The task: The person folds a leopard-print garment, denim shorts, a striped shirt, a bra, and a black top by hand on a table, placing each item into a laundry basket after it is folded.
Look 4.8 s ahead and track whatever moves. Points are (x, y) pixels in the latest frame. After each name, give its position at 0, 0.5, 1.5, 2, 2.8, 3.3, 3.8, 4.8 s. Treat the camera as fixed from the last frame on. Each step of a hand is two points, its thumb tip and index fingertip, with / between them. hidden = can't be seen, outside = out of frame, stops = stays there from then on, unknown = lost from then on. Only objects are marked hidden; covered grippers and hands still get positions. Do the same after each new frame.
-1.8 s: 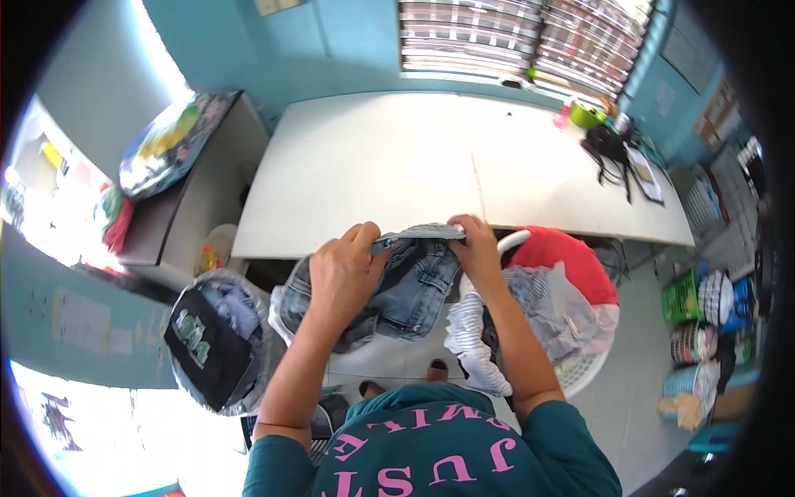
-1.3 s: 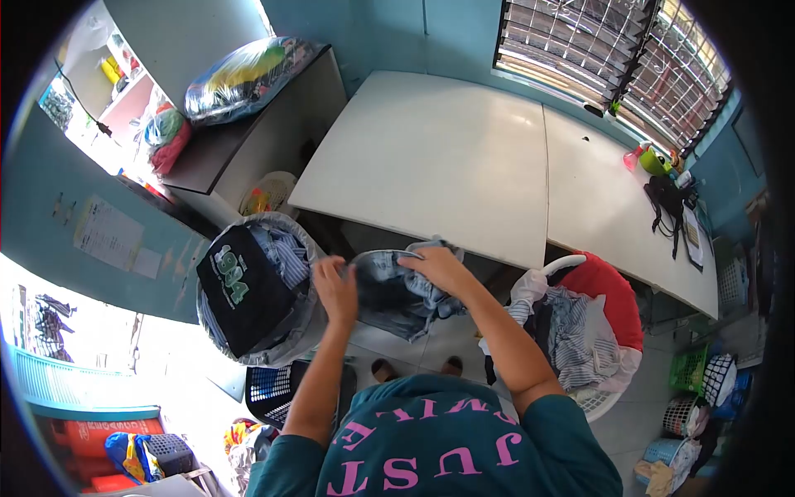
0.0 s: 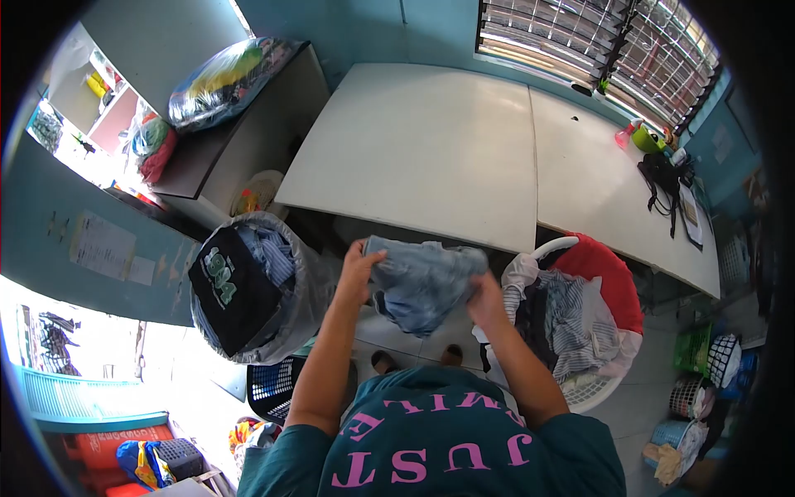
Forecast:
blue denim shorts: (422, 283) (423, 336) (399, 289) (407, 312) (451, 310) (417, 330) (348, 308) (418, 256)
left hand: (390, 253)/(392, 249) (453, 405)/(446, 392) (387, 255)/(417, 252) (413, 267)/(435, 265) (427, 310)/(433, 237) (379, 355)/(393, 349) (271, 292)/(276, 289) (351, 296)/(352, 275)
right hand: (472, 279)/(465, 272) (451, 311)/(468, 299) (372, 302)/(361, 310) (434, 260)/(416, 264) (409, 295)/(408, 282) (461, 333)/(447, 312) (436, 277)/(440, 274) (473, 304)/(467, 283)

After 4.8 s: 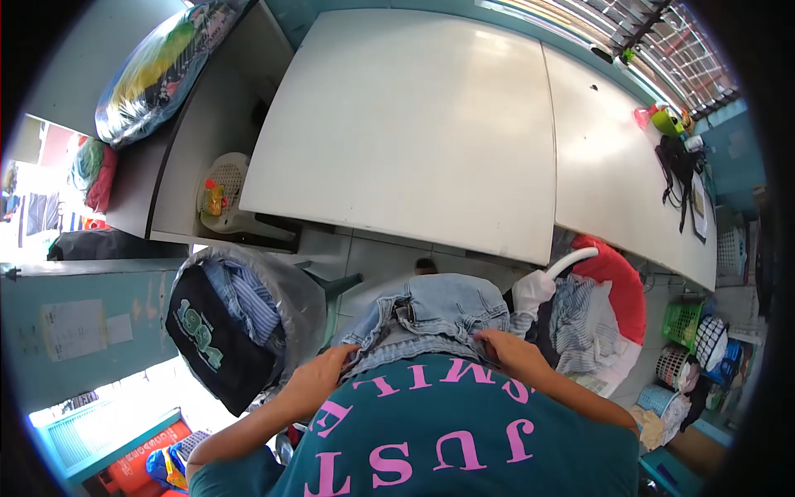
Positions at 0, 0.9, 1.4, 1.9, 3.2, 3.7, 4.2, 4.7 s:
blue denim shorts: (429, 318) (433, 254) (431, 226) (184, 111) (90, 440) (204, 362) (208, 348) (198, 334)
left hand: (357, 384)/(352, 350) (341, 287)/(351, 266) (303, 244)/(313, 234) (94, 195)/(92, 170) (122, 387)/(96, 369) (176, 367)/(167, 353) (175, 312)/(170, 309) (172, 304)/(159, 289)
right hand: (490, 369)/(485, 346) (524, 240)/(509, 226) (557, 160)/(536, 164) outside (86, 422)/(64, 417) (250, 419)/(229, 410) (256, 401)/(230, 402) (232, 396)/(210, 387)

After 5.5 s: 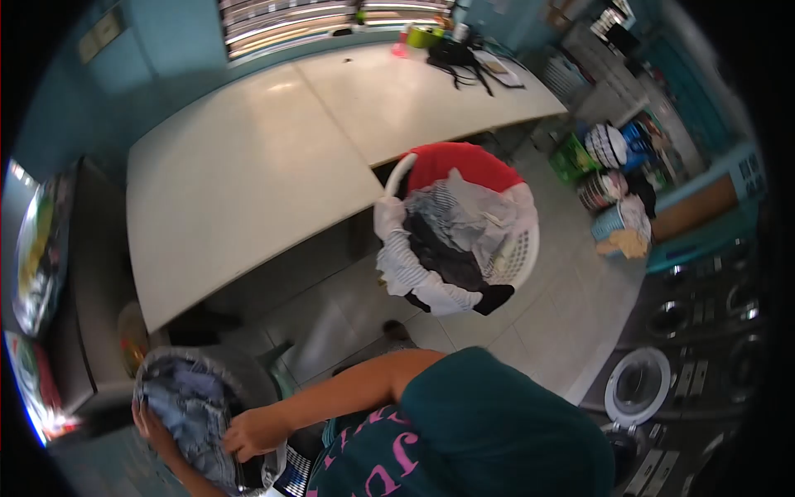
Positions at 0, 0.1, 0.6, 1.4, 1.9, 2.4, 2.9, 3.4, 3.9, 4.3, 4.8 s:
dark charcoal garment: (441, 255) (441, 255) (434, 256) (437, 255) (466, 241) (363, 467) (368, 454) (353, 432) (378, 455) (369, 483) (359, 450)
left hand: (144, 411)/(137, 402) (139, 414)/(132, 404) (233, 319)/(231, 301) (380, 345)/(381, 333) (392, 427)/(390, 414) (369, 453)/(349, 455) (331, 464)/(322, 459) (341, 420)/(322, 417) (345, 448)/(328, 428) outside/(329, 495) outside
right hand: (251, 455)/(240, 455) (295, 409)/(285, 409) (457, 260)/(457, 252) (470, 254)/(472, 253) (485, 203)/(481, 197) (379, 426)/(373, 433) (363, 414)/(343, 425) (395, 463)/(372, 472) (342, 432)/(318, 430) (319, 408)/(301, 394) (350, 393)/(341, 394)

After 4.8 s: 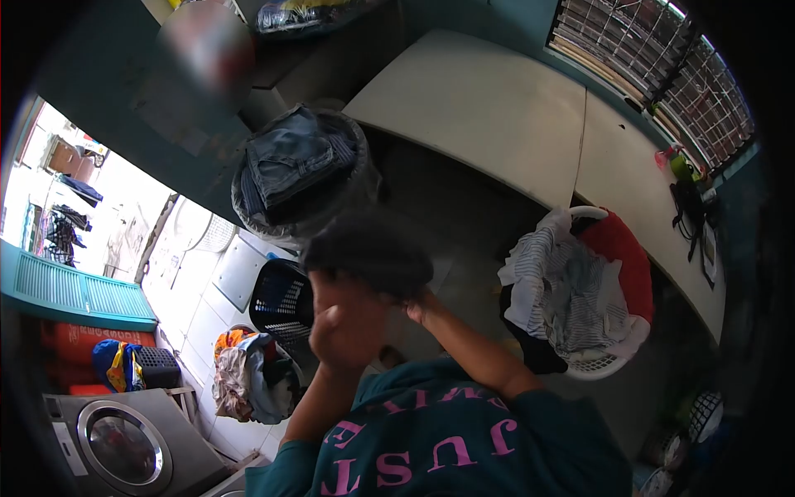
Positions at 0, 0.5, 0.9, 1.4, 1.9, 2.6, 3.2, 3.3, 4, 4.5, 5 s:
dark charcoal garment: (370, 258) (393, 300) (382, 290) (348, 284) (389, 276) (416, 260) (385, 209) (388, 141) (399, 261) (315, 180) (241, 135)
left hand: (336, 311)/(337, 242) (347, 303)/(358, 295) (354, 297)/(372, 287) (334, 252)/(352, 232) (358, 268)/(388, 263) (379, 265)/(398, 246) (275, 210)/(282, 202) (263, 198)/(268, 182) (340, 295)/(331, 266) (275, 156)/(256, 141) (214, 117)/(196, 91)
right hand: (403, 266)/(396, 263) (380, 264)/(374, 276) (336, 317)/(336, 301) (333, 338)/(335, 324) (402, 227)/(397, 230) (415, 245)/(406, 235) (485, 160)/(486, 157) (516, 135)/(513, 126) (477, 237)/(466, 231) (323, 123)/(321, 115) (236, 101)/(238, 81)

